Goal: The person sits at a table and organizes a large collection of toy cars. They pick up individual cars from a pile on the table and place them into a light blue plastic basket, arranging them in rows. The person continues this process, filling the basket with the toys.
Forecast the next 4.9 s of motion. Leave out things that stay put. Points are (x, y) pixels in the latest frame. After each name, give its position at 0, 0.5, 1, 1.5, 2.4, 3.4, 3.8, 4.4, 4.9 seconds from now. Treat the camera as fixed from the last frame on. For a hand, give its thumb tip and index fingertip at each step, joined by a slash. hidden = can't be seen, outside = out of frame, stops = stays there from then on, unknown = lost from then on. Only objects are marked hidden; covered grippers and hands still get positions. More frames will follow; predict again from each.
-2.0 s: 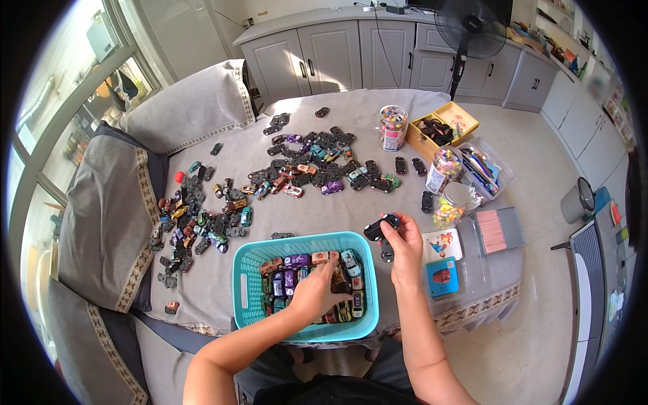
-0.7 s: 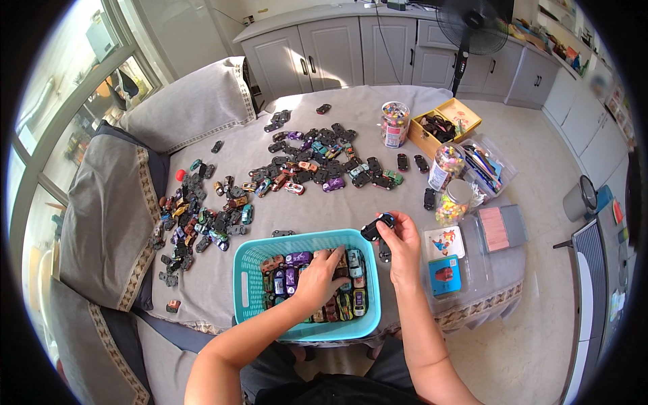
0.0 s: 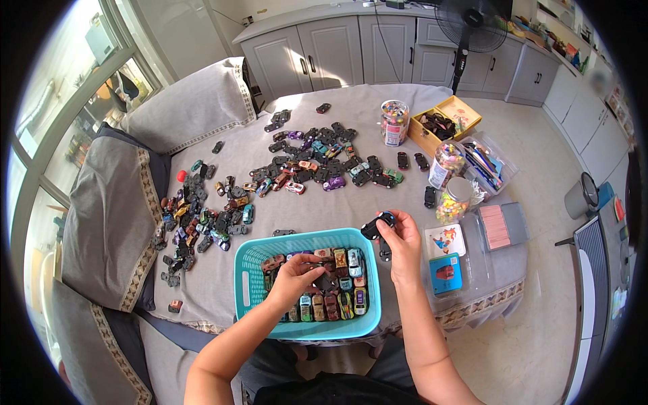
blue and white toy car: (387, 218) (386, 218) (385, 218) (384, 220) (331, 262) (302, 275) (305, 274) stops
black toy car with blue markings: (372, 229) (371, 229) (370, 229) (369, 230) (348, 256) stops
left hand: (322, 269)/(320, 261) (325, 287)/(333, 277) (331, 296)/(338, 284) (327, 292)/(324, 276) (328, 274)/(335, 255) (319, 295)/(303, 274) (318, 285)/(303, 272) (327, 292)/(310, 266) (331, 286)/(317, 260)

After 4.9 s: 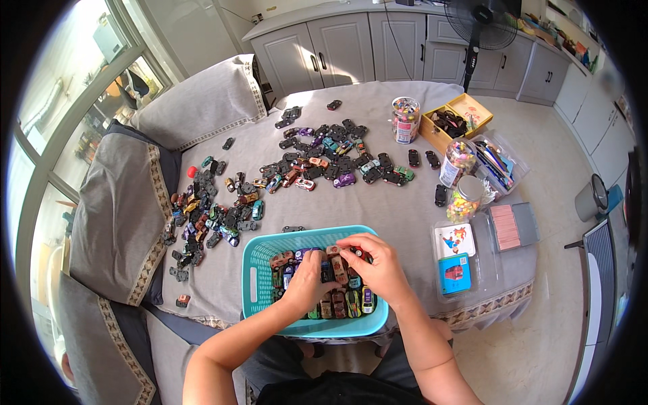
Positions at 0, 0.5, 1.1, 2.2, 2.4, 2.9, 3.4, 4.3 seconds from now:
black toy car with blue markings: (357, 252) (338, 269) (319, 285) (328, 272) (323, 276) stops
red, yellow and green toy car: hidden (351, 251) hidden hidden (331, 262) (302, 265) (309, 273) (310, 275)
left hand: (338, 284)/(324, 258) (292, 267)/(277, 251) (281, 253)/(264, 218) (275, 255)/(263, 227) (276, 255)/(265, 227) (273, 257)/(264, 228) (272, 259)/(264, 229) (269, 262)/(263, 228)
right hand: (344, 253)/(343, 244) (357, 246)/(350, 236) (335, 292)/(329, 265) (339, 284)/(332, 255) (327, 268)/(332, 250) (302, 270)/(307, 260) (315, 276)/(315, 261) (352, 281)/(339, 256)

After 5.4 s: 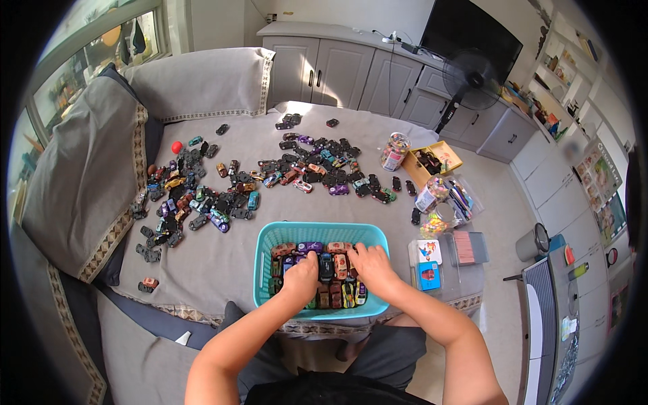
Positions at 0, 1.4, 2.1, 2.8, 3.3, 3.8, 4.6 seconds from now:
dark toy car: hidden (218, 214) (234, 210) (290, 256) (286, 260) (287, 268) (287, 268)
green toy car: (389, 194) (372, 184) (380, 199) (387, 201) stops
black and green toy car: hidden hidden (377, 222) (384, 238) (392, 247) (387, 258) (287, 258)
black toy car: hidden hidden hidden (400, 224) (407, 229) (395, 233) (380, 240)
left hand: (323, 286)/(309, 263) (224, 215)/(218, 209) (238, 215)/(233, 206) (292, 261)/(288, 252) (291, 265)/(288, 250) (373, 273)/(391, 246) (292, 268)/(278, 259)
right hand: (363, 274)/(356, 257) (353, 196)/(369, 181) (379, 209)/(382, 194) (389, 224)/(397, 210) (396, 227)/(406, 212) (384, 231)/(394, 212) (367, 239)/(372, 219)

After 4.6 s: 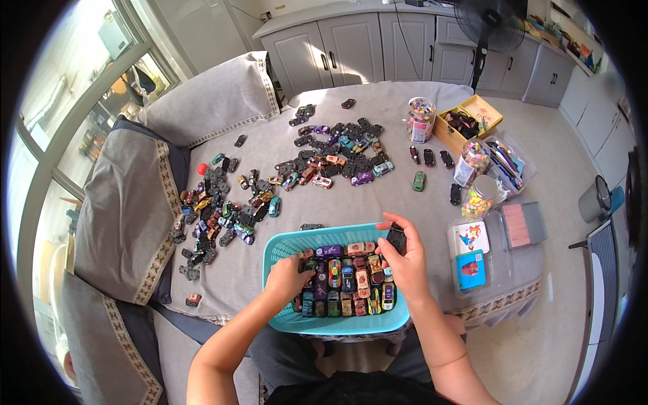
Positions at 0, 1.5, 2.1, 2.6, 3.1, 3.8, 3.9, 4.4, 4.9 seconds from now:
black and green toy car: (307, 264) hidden hidden hidden (296, 276) stops
black toy car: (397, 239) (384, 246) hidden hidden hidden hidden hidden hidden hidden
left hand: (315, 273)/(302, 264) (346, 294)/(347, 262) (345, 286)/(347, 259) (315, 259)/(313, 232) (303, 233)/(303, 223) stops
right hand: (380, 241)/(385, 215) (373, 247)/(375, 223) (372, 284)/(364, 273) (371, 276)/(361, 261) (374, 267)/(362, 244) (369, 253)/(362, 236) (369, 248)/(363, 233) (389, 243)/(377, 233) (393, 250)/(385, 246)

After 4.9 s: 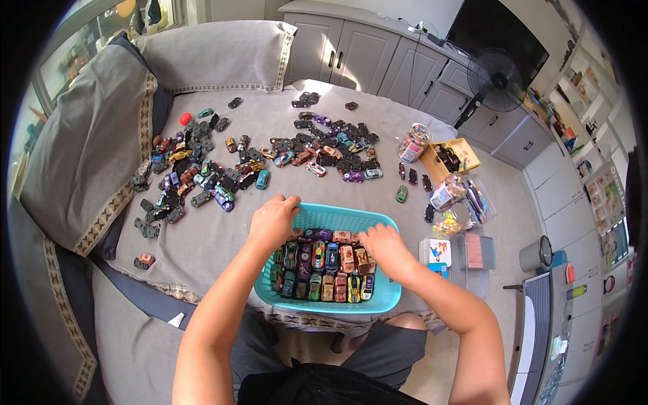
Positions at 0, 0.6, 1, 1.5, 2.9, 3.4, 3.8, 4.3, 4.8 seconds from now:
right hand: (376, 247)/(370, 242) (376, 245)/(371, 242) (375, 248)/(369, 245) (376, 250)/(369, 243) (344, 271)/(344, 243) (323, 274)/(324, 247) (309, 269)/(311, 251) (297, 269)/(300, 245) (303, 244)/(304, 235)

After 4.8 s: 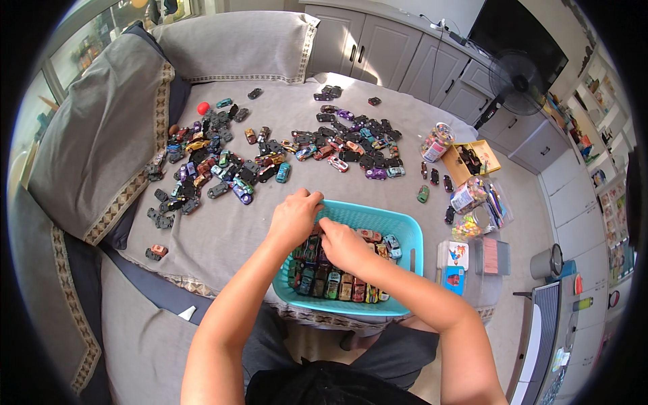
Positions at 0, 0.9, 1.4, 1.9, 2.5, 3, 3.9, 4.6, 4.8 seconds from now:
left hand: (319, 207)/(318, 200) (316, 208)/(327, 199) (308, 230)/(318, 222) (303, 264)/(304, 257) (290, 247)/(293, 244) (290, 257)/(291, 254) (336, 295)/(372, 268) (359, 266)/(380, 235) (274, 188)/(266, 162)
right hand: (323, 242)/(324, 232) (308, 264)/(307, 234) (377, 222)/(393, 217) stops

